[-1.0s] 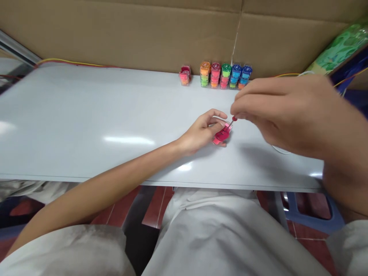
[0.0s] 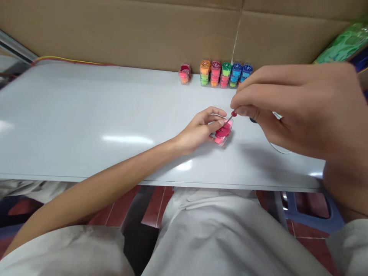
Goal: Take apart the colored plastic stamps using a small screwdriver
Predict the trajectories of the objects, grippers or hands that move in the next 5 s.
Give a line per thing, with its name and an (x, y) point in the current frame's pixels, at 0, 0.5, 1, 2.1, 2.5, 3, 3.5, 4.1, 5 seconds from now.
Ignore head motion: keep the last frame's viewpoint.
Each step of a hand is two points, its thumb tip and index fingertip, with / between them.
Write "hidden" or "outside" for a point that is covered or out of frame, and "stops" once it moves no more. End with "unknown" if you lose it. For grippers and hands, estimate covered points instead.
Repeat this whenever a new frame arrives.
pink plastic stamp: (222, 133) (214, 125) (216, 127) (214, 129) (214, 130) (212, 130) (215, 125) (215, 124) (222, 123)
small screwdriver: (235, 113) (241, 110) (244, 127) (258, 129) (257, 130) (256, 128) (255, 128) (253, 125) (260, 118)
left hand: (226, 122)/(226, 116) (223, 114)/(227, 115) (219, 112)/(228, 117) (225, 116)/(222, 116) (225, 115)/(222, 116) (222, 120)/(222, 116) (214, 122)/(227, 113) (219, 119)/(226, 110) (229, 119)/(225, 108)
right hand: (261, 105)/(245, 118) (244, 105)/(247, 96) (240, 133)/(243, 127) (258, 129)/(254, 130) (256, 130)/(252, 131) (255, 129)/(251, 129) (254, 130)/(250, 130) (250, 129)/(250, 116) (257, 113)/(261, 108)

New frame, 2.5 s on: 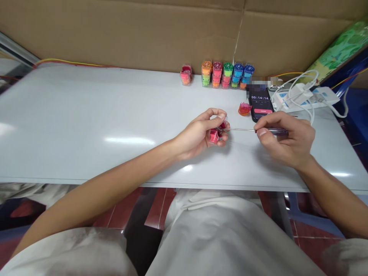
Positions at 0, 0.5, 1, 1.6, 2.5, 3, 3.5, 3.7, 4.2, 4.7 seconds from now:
pink plastic stamp: (217, 131) (216, 131) (218, 126) (219, 125) (225, 124) (227, 121) (227, 122) (228, 122) (227, 123) (227, 126)
small screwdriver: (262, 130) (260, 129) (260, 129) (257, 126) (265, 119) (265, 116) (266, 118) (266, 119) (268, 119) (267, 122)
left hand: (228, 116)/(225, 117) (225, 121)/(226, 117) (218, 123)/(230, 113) (223, 120)/(229, 110) (233, 120)/(228, 109) (235, 118)/(230, 107) (233, 119)/(232, 107) (234, 118)/(233, 107) (232, 115)/(235, 107) (234, 116)/(238, 109)
right hand: (260, 130)/(257, 132) (259, 129)/(255, 130) (258, 131)/(254, 131) (254, 130)/(254, 116) (262, 113)/(265, 109) (260, 117)/(267, 109) (261, 119)/(267, 112) (259, 122)/(267, 111) (261, 123)/(269, 113) (262, 125)/(267, 116)

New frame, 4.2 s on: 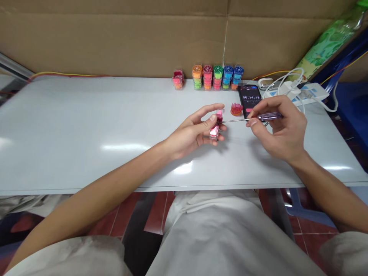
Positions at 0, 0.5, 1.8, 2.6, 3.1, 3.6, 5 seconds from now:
pink plastic stamp: (217, 124) (217, 127) (210, 125) (197, 119) (194, 121) (191, 116) (176, 76)
small screwdriver: (255, 118) (254, 121) (251, 126) (250, 122) (248, 124) (248, 128) (251, 126)
left hand: (221, 116)/(225, 109) (223, 117)/(228, 110) (213, 117)/(218, 113) (195, 110)/(193, 113) (191, 130)/(197, 128) (192, 123)/(191, 123) (179, 81)/(176, 77)
right hand: (250, 123)/(255, 113) (250, 125)/(253, 116) (251, 130)/(254, 126) (252, 120)/(252, 116) (249, 123)/(248, 118) (248, 126)/(248, 122) (252, 124)/(251, 122)

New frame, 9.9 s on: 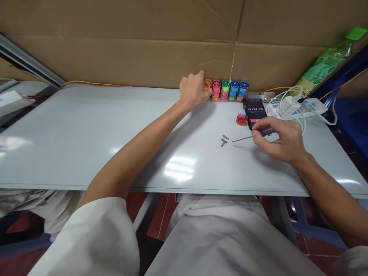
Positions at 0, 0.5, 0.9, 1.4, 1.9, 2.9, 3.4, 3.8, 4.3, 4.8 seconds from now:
orange plastic stamp: (208, 84) (214, 91) (236, 147) (237, 150) (235, 149) (235, 148) (236, 151) (236, 153) (236, 155) (235, 159)
translucent yellow-orange cap: hidden hidden (237, 145) (237, 148) (236, 146) (235, 145) (236, 148) (237, 145) (238, 138) (237, 138)
left hand: (209, 89)/(208, 82) (210, 92)/(208, 91) (228, 149)/(229, 148) (231, 154)/(234, 149) (229, 149)/(237, 153) (227, 154)/(233, 146) (225, 154)/(233, 144) (225, 156)/(240, 141) (229, 161)/(232, 156) (231, 166)/(232, 161)
right hand: (256, 133)/(255, 134) (259, 130)/(257, 130) (267, 121)/(261, 118) (269, 131)/(260, 129) (267, 133)/(258, 131) (262, 138)/(252, 140) (262, 135)/(254, 134) (264, 131)/(254, 130) (264, 124)/(254, 124) (247, 142)/(241, 140)

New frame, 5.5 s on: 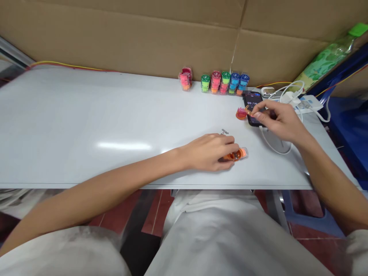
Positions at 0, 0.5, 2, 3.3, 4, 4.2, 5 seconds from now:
small screwdriver: hidden hidden (246, 137) (244, 142) (244, 141) (240, 146) (254, 111)
orange plastic stamp: (235, 155) (236, 154) (234, 153) (237, 152) (236, 154) (236, 154) (228, 134)
translucent yellow-orange cap: (249, 112) (242, 107) (243, 112) stops
left hand: (232, 161)/(233, 155) (232, 160)/(232, 156) (232, 160)/(233, 154) (237, 158)/(238, 152) (236, 159)/(235, 153) (236, 158)/(236, 155) (230, 124)/(224, 139)
right hand: (255, 116)/(254, 117) (244, 104)/(249, 107) (246, 133)/(243, 124) (247, 138)/(251, 143) (246, 143)/(251, 148) (245, 142)/(254, 147) (259, 109)/(256, 114)

